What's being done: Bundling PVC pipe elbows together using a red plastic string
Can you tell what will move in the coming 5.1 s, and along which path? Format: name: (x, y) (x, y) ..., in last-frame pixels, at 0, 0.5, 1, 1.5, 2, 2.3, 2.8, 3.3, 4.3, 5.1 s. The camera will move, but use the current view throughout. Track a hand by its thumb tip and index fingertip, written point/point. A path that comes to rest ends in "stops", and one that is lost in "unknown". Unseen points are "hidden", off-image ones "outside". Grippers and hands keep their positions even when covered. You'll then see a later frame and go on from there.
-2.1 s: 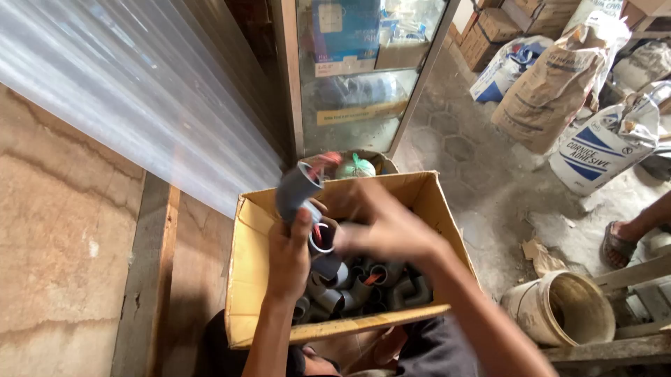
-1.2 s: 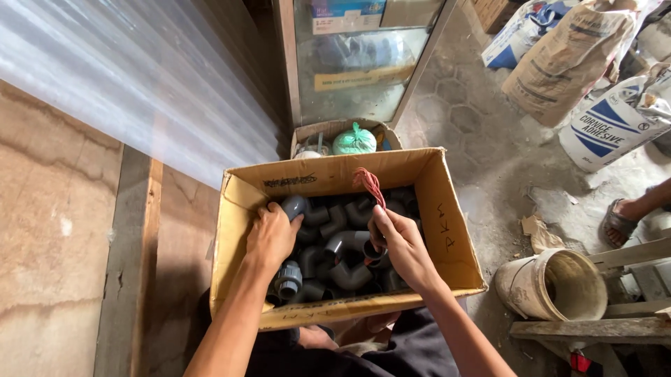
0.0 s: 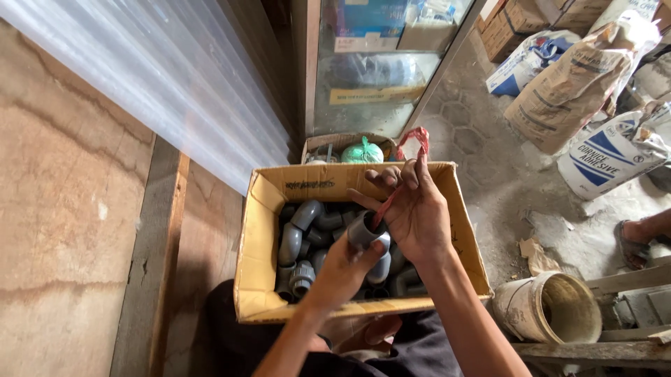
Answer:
red plastic string: (404, 173) (329, 173) (397, 211) (413, 202) (406, 184) (397, 199) (413, 161) (359, 155) (304, 110) (361, 238)
gray PVC elbow: (366, 231) (309, 208) (311, 184) (312, 212) (312, 212) (312, 212) (312, 212) hidden hidden hidden
gray PVC elbow: hidden hidden (394, 273) (382, 259) (375, 241) (379, 237) (361, 223) (306, 198) (291, 180) (284, 181)
gray PVC elbow: hidden hidden hidden hidden hidden (397, 270) (370, 282) (334, 243) (333, 249) (311, 242)
left hand: (383, 243)/(381, 235) (319, 222)/(328, 225) (320, 191)/(299, 210) (349, 232)/(326, 225) (394, 262)/(386, 231) (396, 266)/(391, 232) (376, 252)/(366, 237) (324, 204)/(330, 215) (309, 198)/(314, 189) (298, 184)/(300, 199)
right hand: (425, 160)/(413, 190) (339, 258)/(325, 228) (452, 220)/(446, 231) (418, 198)/(412, 210) (425, 168)/(417, 177) (441, 152)/(435, 159) (432, 142)/(423, 129) (335, 263)/(336, 220) (345, 279)/(335, 248) (387, 241)/(377, 261)

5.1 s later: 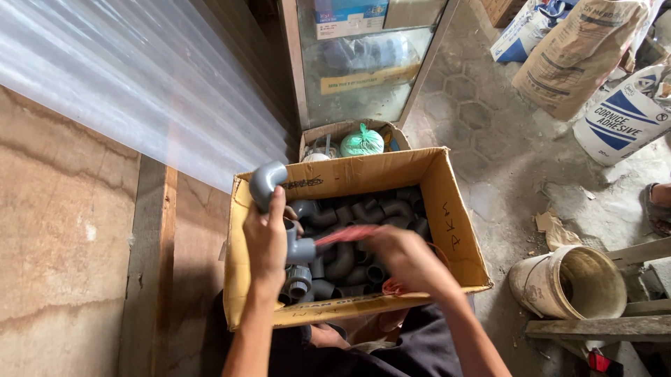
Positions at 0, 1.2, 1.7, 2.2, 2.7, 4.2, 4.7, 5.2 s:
red plastic string: (351, 235) (339, 225) (321, 289) (325, 287) (325, 286) (334, 285) (333, 279) (344, 199)
gray PVC elbow: (266, 183) (290, 212) stops
gray PVC elbow: (297, 245) hidden (309, 224) (309, 224) (309, 224) hidden hidden hidden
gray PVC elbow: hidden hidden (361, 226) (361, 231) (341, 228) (305, 231) (307, 236) (300, 222)
left hand: (277, 187)/(283, 201) (353, 211)/(361, 229) (275, 229)/(289, 228) (296, 238)/(299, 244) (306, 242)/(304, 255) (284, 230)/(284, 259) (302, 237)/(299, 236) (291, 239)/(295, 229)
right hand: (377, 236)/(370, 256) (339, 267)/(343, 263) (366, 226)/(363, 210) (367, 245)/(357, 225) (339, 245)/(333, 217) (326, 256)/(339, 243) (367, 208)/(362, 259) (348, 186)/(321, 212)

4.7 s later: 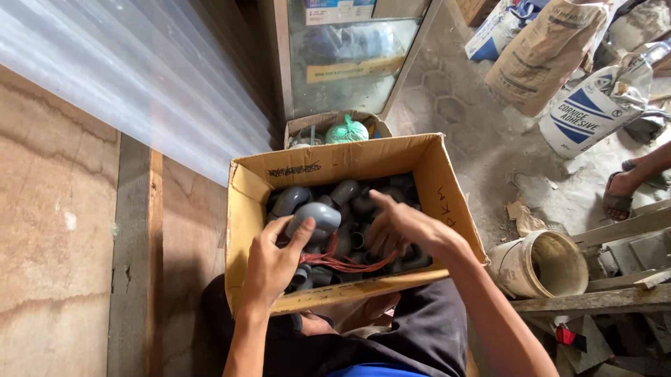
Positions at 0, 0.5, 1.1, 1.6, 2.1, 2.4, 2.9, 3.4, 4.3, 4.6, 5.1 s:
red plastic string: (341, 263) (359, 179) (343, 161) (302, 147) (317, 284) (321, 277) (356, 285) (344, 292) (338, 259) (336, 264) (385, 182)
gray PVC elbow: (315, 220) (310, 205) (336, 241) hidden hidden hidden hidden hidden hidden hidden hidden
gray PVC elbow: hidden hidden hidden hidden hidden hidden (353, 207) (343, 226) (348, 202) (345, 205) (339, 230)
left hand: (311, 221)/(304, 221) (302, 221)/(302, 213) (338, 260)/(322, 246) (387, 253)/(379, 239) (252, 248)/(271, 246) (278, 243)/(301, 255) (335, 234)/(351, 256) (321, 234)/(338, 254) (363, 206)/(346, 209) (345, 223)/(347, 201) (338, 239)/(340, 217)
right hand: (373, 192)/(366, 244) (364, 166)/(334, 193) (346, 169)/(342, 193) (326, 170)/(314, 184) (330, 223)/(329, 210) (358, 198)/(335, 178) (344, 223)/(343, 188) (349, 242)/(347, 211) (363, 218)/(358, 182) (364, 217)/(364, 193) (416, 170)/(410, 192)

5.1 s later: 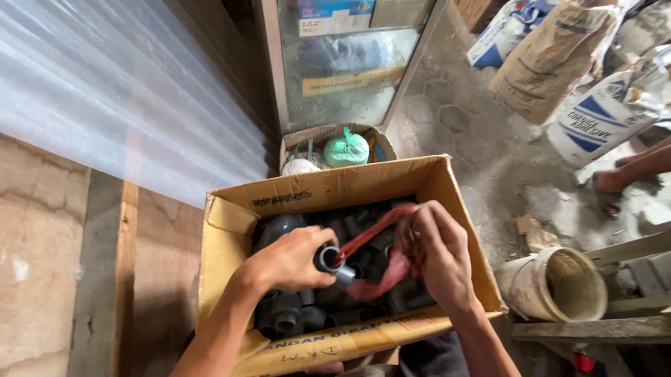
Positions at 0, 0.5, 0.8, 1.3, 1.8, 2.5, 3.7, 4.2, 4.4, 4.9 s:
red plastic string: (383, 223) (354, 224) (341, 184) (293, 166) (304, 182) (315, 206) (357, 254) (347, 212) (324, 217) (314, 205)
gray PVC elbow: (333, 264) (337, 244) (346, 249) (351, 298) stops
gray PVC elbow: hidden hidden hidden hidden hidden (344, 210) (314, 259) (326, 298) stops
left hand: (330, 281)/(333, 255) (349, 265)/(339, 235) (354, 273)/(345, 240) (286, 176)/(309, 198) (300, 196)/(304, 209) (297, 203)/(295, 238) (312, 285)/(324, 255) (347, 263)/(350, 286) (325, 224)/(318, 263) (309, 219)/(314, 244)
right hand: (420, 210)/(413, 236) (331, 216)/(348, 242) (341, 192)/(332, 199) (321, 257)/(334, 283) (326, 260)/(307, 240) (330, 228)/(328, 208) (368, 251)/(369, 272) (353, 206)/(354, 225) (333, 226)/(332, 213) (329, 241)/(316, 237)

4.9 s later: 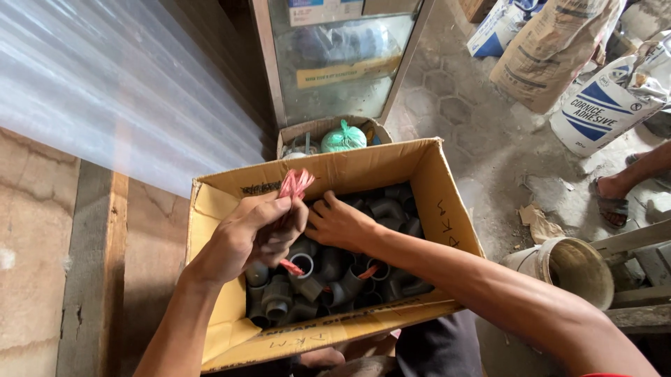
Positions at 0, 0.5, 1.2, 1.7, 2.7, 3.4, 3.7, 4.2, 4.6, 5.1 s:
red plastic string: (296, 186) (302, 192) (324, 212) (294, 265) (333, 238) (353, 234) (303, 165) (326, 165) (312, 162) (339, 202)
gray PVC elbow: hidden (344, 225) (351, 199) (335, 202) (308, 256) (281, 270) (276, 248) (274, 251) (275, 244) (288, 258)
gray PVC elbow: hidden hidden hidden hidden hidden hidden (326, 220) (355, 180) (365, 185) (363, 187)
left hand: (290, 201)/(297, 226) (283, 213)/(284, 234) (305, 228)/(289, 257) (328, 205)/(319, 222) (316, 273)/(329, 236) (306, 226)/(320, 245) (278, 185)/(299, 199) (276, 187)/(295, 203) (265, 182)/(286, 196) (310, 214)/(309, 235)
right hand: (324, 231)/(310, 226) (354, 247)/(335, 225) (352, 219)/(345, 195) (342, 216)/(329, 189) (346, 233)/(355, 257) (342, 224)/(342, 200) (342, 239)/(319, 204) (361, 191)/(366, 173) (369, 198)/(364, 181) (361, 202)/(349, 185)

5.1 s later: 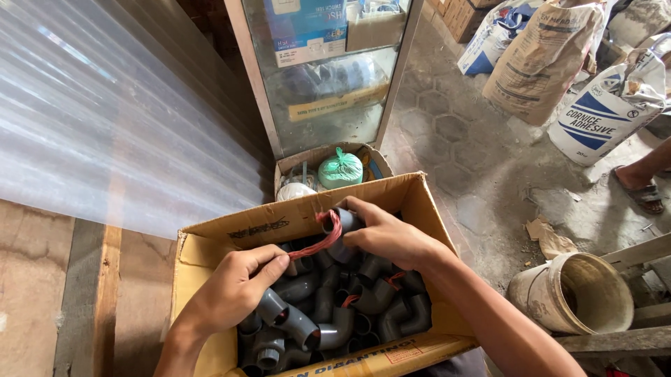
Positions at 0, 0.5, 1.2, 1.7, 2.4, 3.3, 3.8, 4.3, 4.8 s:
red plastic string: (318, 245) (306, 228) (298, 222) (298, 233) (275, 309) (280, 257) (266, 218) (282, 223) (289, 215)
gray PVC elbow: (267, 308) (259, 309) (256, 305) (258, 306) (266, 304) (257, 311) (252, 315) (254, 309) (262, 302)
gray PVC elbow: (342, 227) (347, 209) (350, 233) (343, 223) (292, 240) (242, 319) (230, 313) (237, 311) (240, 306)
gray PVC elbow: hidden hidden hidden hidden hidden hidden hidden (335, 217) (352, 196)
left hand: (288, 260)/(290, 281) (271, 253)/(270, 280) (255, 242)/(263, 271) (269, 246)/(276, 272) (291, 240)/(289, 253) (263, 265)/(270, 301) (242, 245)/(252, 275) (255, 244)/(264, 277) (253, 242)/(263, 271)
right hand: (341, 243)/(328, 226) (358, 227)/(338, 207) (355, 230)/(341, 221) (350, 227)/(338, 223) (298, 261)/(297, 222) (281, 211)/(278, 230) (323, 273)/(295, 252) (351, 198)/(347, 216) (370, 190)/(361, 208)

